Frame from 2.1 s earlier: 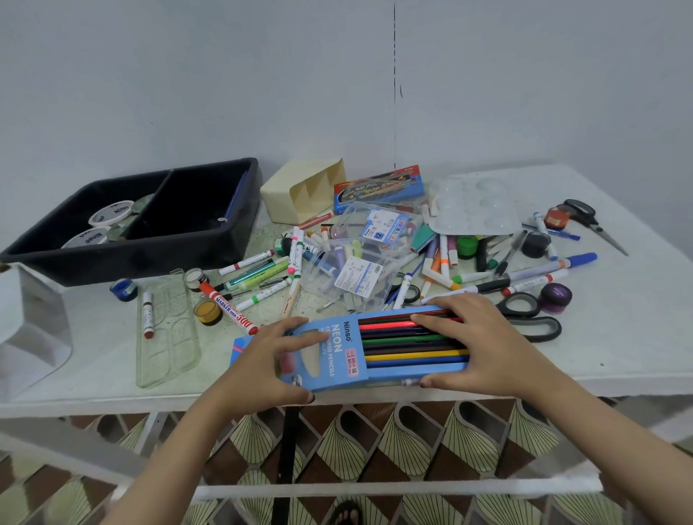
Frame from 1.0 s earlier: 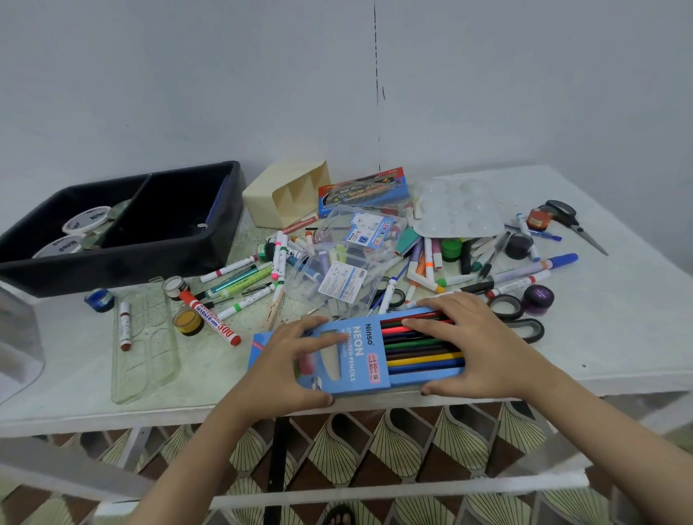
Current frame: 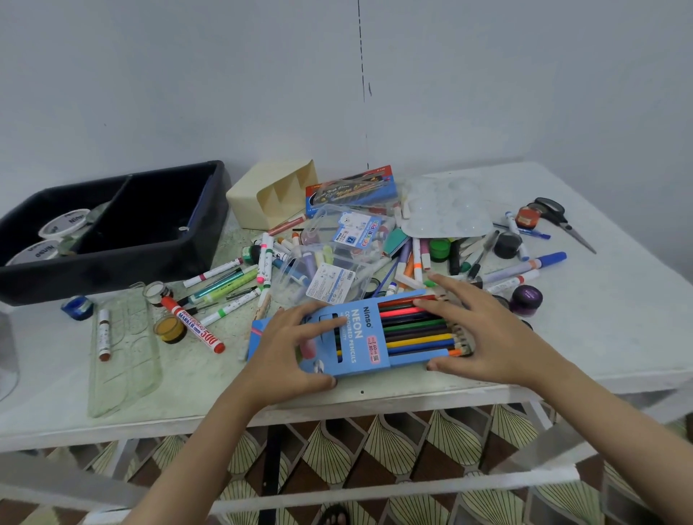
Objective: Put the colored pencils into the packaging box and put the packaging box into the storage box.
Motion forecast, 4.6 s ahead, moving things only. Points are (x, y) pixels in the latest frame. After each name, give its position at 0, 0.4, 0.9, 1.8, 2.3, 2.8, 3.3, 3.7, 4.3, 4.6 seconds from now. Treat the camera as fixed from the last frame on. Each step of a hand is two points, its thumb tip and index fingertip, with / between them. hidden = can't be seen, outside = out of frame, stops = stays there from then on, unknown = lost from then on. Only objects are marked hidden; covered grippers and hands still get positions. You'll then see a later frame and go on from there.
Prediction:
blue colored pencil box: (352, 339) (351, 333) (353, 333) (337, 350) (350, 378) (357, 373) (354, 378) (350, 378) (348, 374) (348, 358)
bunch of colored pencils: (405, 331) (401, 325) (397, 326) (376, 348) (337, 376) (344, 374) (343, 376) (340, 378) (340, 375) (341, 362)
left hand: (336, 377)/(347, 317) (333, 370)/(344, 312) (328, 372)/(341, 304) (314, 393)/(334, 321) (329, 423)/(355, 347) (347, 418)/(364, 353) (349, 421)/(363, 355) (346, 425)/(360, 358) (352, 418)/(358, 351) (362, 401)/(356, 332)
right hand: (426, 362)/(411, 294) (429, 363)/(436, 285) (427, 364)/(423, 292) (426, 394)/(410, 324) (411, 427)/(401, 355) (415, 408)/(401, 352) (411, 412)/(396, 355) (415, 412)/(400, 342) (400, 400)/(387, 333) (400, 363)/(403, 312)

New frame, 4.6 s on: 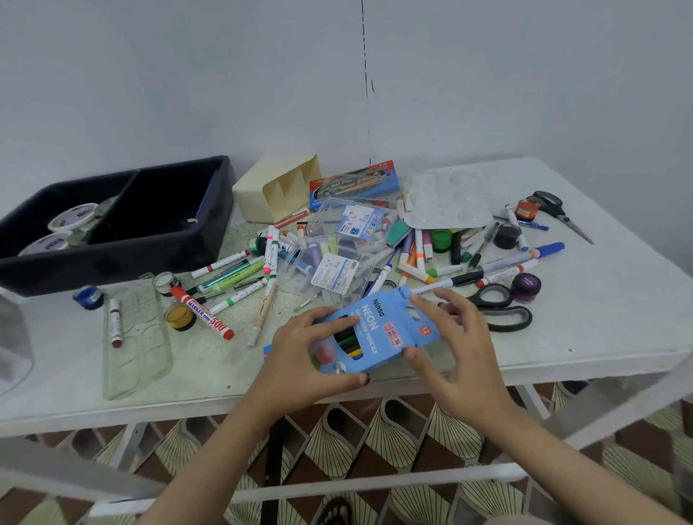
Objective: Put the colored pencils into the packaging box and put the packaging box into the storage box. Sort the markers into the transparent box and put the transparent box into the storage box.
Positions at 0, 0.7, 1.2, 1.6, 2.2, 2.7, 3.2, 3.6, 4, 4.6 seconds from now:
blue colored pencil box: (355, 339) (348, 321) (323, 302) (296, 290) (212, 215) (174, 208) (172, 234) (166, 231) (171, 225) (171, 225)
bunch of colored pencils: (349, 342) (357, 303) (324, 286) (297, 273) (213, 200) (174, 197) (174, 229) stops
left hand: (369, 378)/(362, 315) (308, 319)/(324, 303) (288, 311)/(294, 290) (247, 310)/(254, 284) (96, 236)/(102, 213) (98, 246)/(105, 210) (64, 238)/(103, 204) (91, 245)/(104, 208) (107, 240)/(109, 208) (245, 291)/(252, 259)
right hand: (406, 342)/(407, 295) (389, 293)/(376, 281) (344, 312)/(336, 291) (312, 297)/(304, 277) (216, 208)/(212, 193) (166, 206)/(169, 185) (169, 239)/(177, 232) (154, 239)/(166, 238) (133, 214)/(128, 209) (288, 303)/(291, 244)

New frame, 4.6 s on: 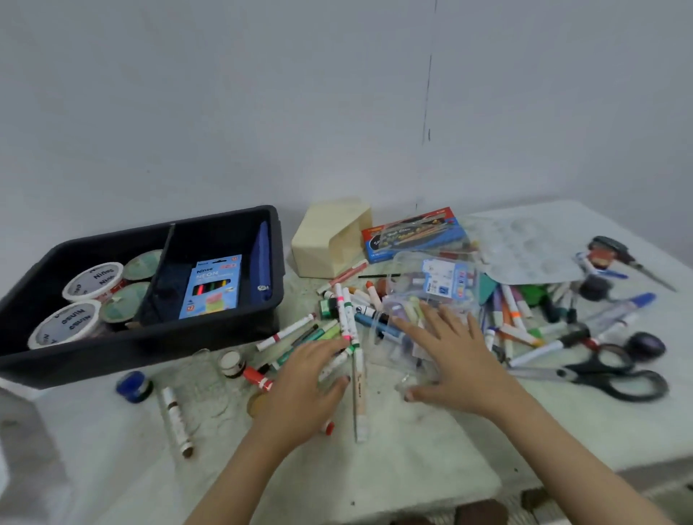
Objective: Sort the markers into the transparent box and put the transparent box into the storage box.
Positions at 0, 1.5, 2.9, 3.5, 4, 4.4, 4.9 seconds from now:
clear hinged plastic case: (431, 306) (514, 382) (494, 440) (476, 408) (495, 431) (504, 433) (512, 445)
white marker with red bands: (613, 330) (613, 330) (613, 330) (613, 330) (613, 330) (613, 330) (593, 339)
left hand: (349, 372)/(356, 335) (452, 414)/(453, 381) (414, 445)/(409, 395) (396, 414)/(387, 371) (410, 434)/(401, 396) (421, 408)/(408, 372) (452, 343)/(459, 326)
right hand: (399, 383)/(392, 312) (625, 372)/(609, 335) (573, 412)/(554, 375) (546, 384)/(531, 354) (563, 389)/(542, 367) (563, 367)/(547, 356) (618, 335)/(599, 329)

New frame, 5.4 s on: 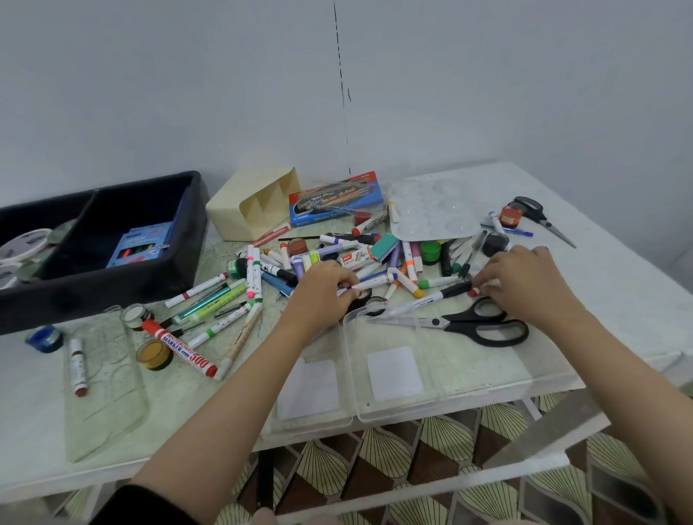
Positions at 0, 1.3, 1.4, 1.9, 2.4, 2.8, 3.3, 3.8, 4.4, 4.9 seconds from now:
white marker with red bands: (479, 290) (420, 359) (415, 362) stops
white marker with dark blue bands: (365, 285) (370, 327) (368, 326) (367, 327) (377, 336) (394, 364) (392, 368) (402, 368) stops
left hand: (358, 285)/(357, 281) (376, 327)/(358, 275) (374, 326)/(356, 274) (373, 327)/(355, 276) (390, 337)/(363, 291) (408, 348)/(386, 301) (409, 396)/(397, 314) (418, 403)/(408, 319) (423, 408)/(406, 321) (418, 401)/(403, 317)
right hand: (477, 277)/(468, 278) (404, 340)/(397, 305) (402, 354)/(394, 305) (405, 374)/(386, 318) (408, 374)/(390, 321) (408, 374)/(390, 321) (408, 374)/(390, 319) (408, 373)/(390, 321) (413, 372)/(394, 326) (412, 374)/(395, 326)

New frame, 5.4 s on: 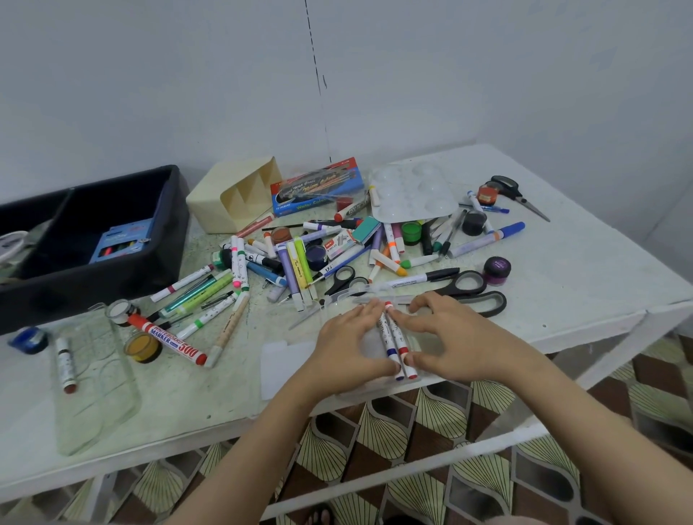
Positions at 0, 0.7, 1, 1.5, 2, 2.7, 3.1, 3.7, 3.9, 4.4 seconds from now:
white marker with light blue bands: (481, 212) (481, 212) (481, 212) (481, 212) (481, 212) (470, 193) (433, 243) (400, 293) (405, 290) (381, 327)
white marker with purple bands: (323, 227) (323, 227) (323, 227) (323, 227) (323, 227) (319, 227) (314, 220) (310, 218) (318, 231) (324, 279)
left hand: (404, 367)/(387, 294) (402, 359)/(386, 290) (402, 351)/(384, 284) (397, 333)/(387, 281) (340, 261)/(343, 244) (305, 222)/(314, 216) (288, 203)/(295, 212) (277, 224)/(289, 229) (293, 244)/(308, 252) (334, 311)/(341, 304)
right hand: (396, 353)/(380, 305) (395, 352)/(377, 300) (398, 345)/(381, 295) (446, 253)/(436, 250) (496, 223)/(495, 230) (490, 208)/(480, 207) (456, 250)/(443, 246) (408, 290)/(389, 263) (404, 292)/(392, 283) (371, 309)/(362, 280)

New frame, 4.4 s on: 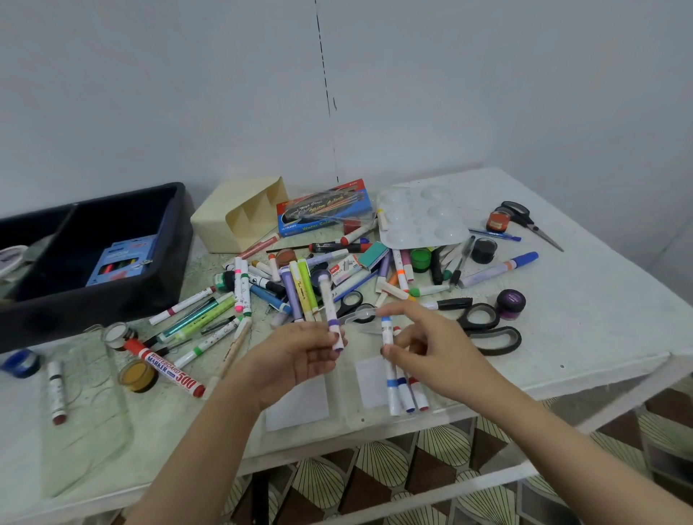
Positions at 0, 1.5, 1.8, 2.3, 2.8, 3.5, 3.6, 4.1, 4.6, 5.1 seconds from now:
white marker with light blue bands: (390, 365) (390, 379) (392, 380) (392, 381) (391, 380) (385, 373) (385, 373) hidden hidden hidden
white marker with purple bands: (330, 311) (379, 378) (381, 382) (380, 382) (378, 383) (362, 382) (362, 382) (362, 382) hidden hidden
white marker with light green bands: (205, 345) (205, 345) (205, 345) (205, 345) (205, 345) (205, 345) (205, 345) (201, 335) (167, 314) (172, 314)
left hand: (340, 347)/(348, 338) (393, 393)/(379, 314) (393, 399)/(376, 322) (393, 400)/(375, 329) (394, 401)/(371, 330) (358, 370)/(350, 325) (315, 351)/(315, 321) (195, 341)/(196, 333) (185, 318)/(175, 306) (184, 313)/(179, 300)
right hand: (380, 345)/(371, 315) (380, 389)/(366, 334) (384, 401)/(366, 334) (383, 399)/(364, 333) (383, 400)/(365, 339) (366, 354)/(357, 338) (351, 326)/(367, 337) (238, 287)/(255, 280) (231, 280)/(240, 271) (226, 297)/(241, 278)

